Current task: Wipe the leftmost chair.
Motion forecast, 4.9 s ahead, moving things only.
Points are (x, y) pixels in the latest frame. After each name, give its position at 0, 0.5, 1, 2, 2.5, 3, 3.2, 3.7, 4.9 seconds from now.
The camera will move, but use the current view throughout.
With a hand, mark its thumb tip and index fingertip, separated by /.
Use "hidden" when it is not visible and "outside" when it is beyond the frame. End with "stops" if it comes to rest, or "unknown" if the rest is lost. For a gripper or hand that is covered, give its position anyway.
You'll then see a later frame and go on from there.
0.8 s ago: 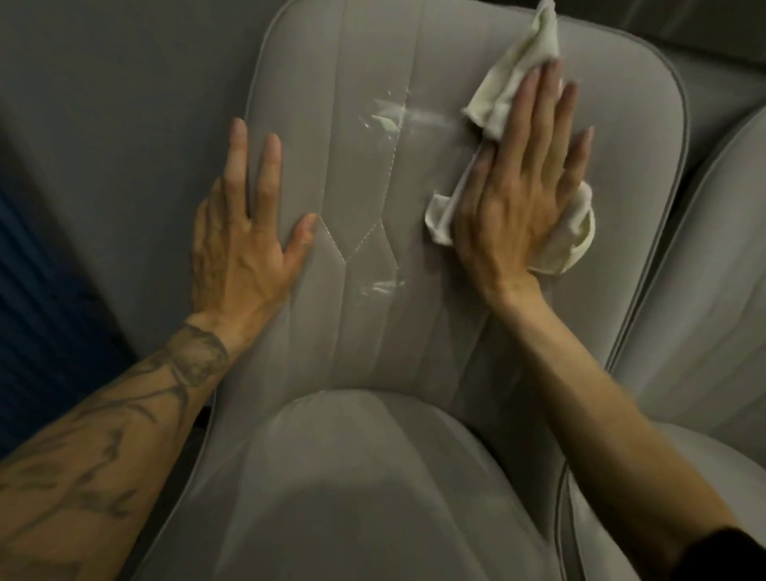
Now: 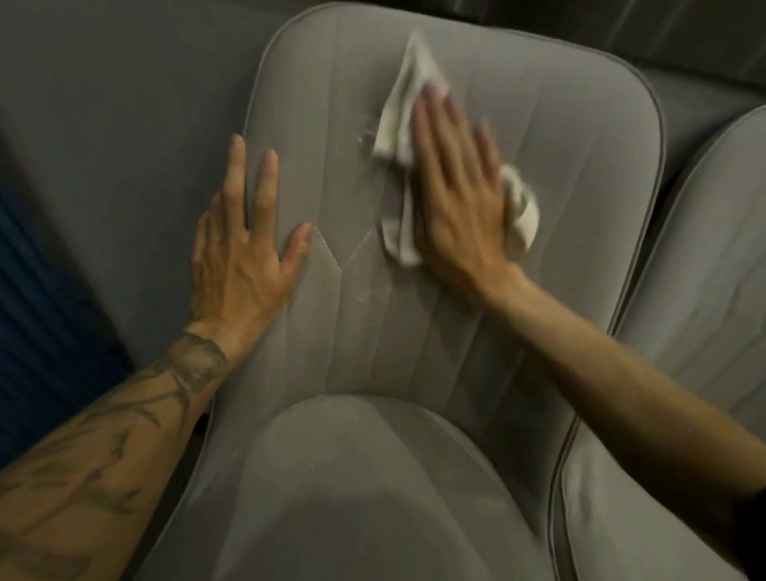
white cloth rag: (443, 168) (443, 135) (402, 126) (371, 285) (333, 219) (278, 256) (292, 145) (267, 242) (368, 441)
left hand: (301, 223)/(262, 153) (303, 222)/(261, 155) (286, 218)/(264, 155) (282, 217)/(262, 156) (280, 223)/(254, 160) (258, 317)/(232, 257) (255, 350)/(227, 284) (255, 386)/(222, 311) (199, 579)/(197, 512)
right hand: (408, 178)/(426, 109) (398, 116)/(431, 53) (372, 91)/(393, 40) (351, 291)/(350, 248) (312, 225)/(309, 171) (247, 263)/(224, 216) (277, 135)/(253, 76) (252, 242)/(232, 197) (335, 423)/(333, 409)

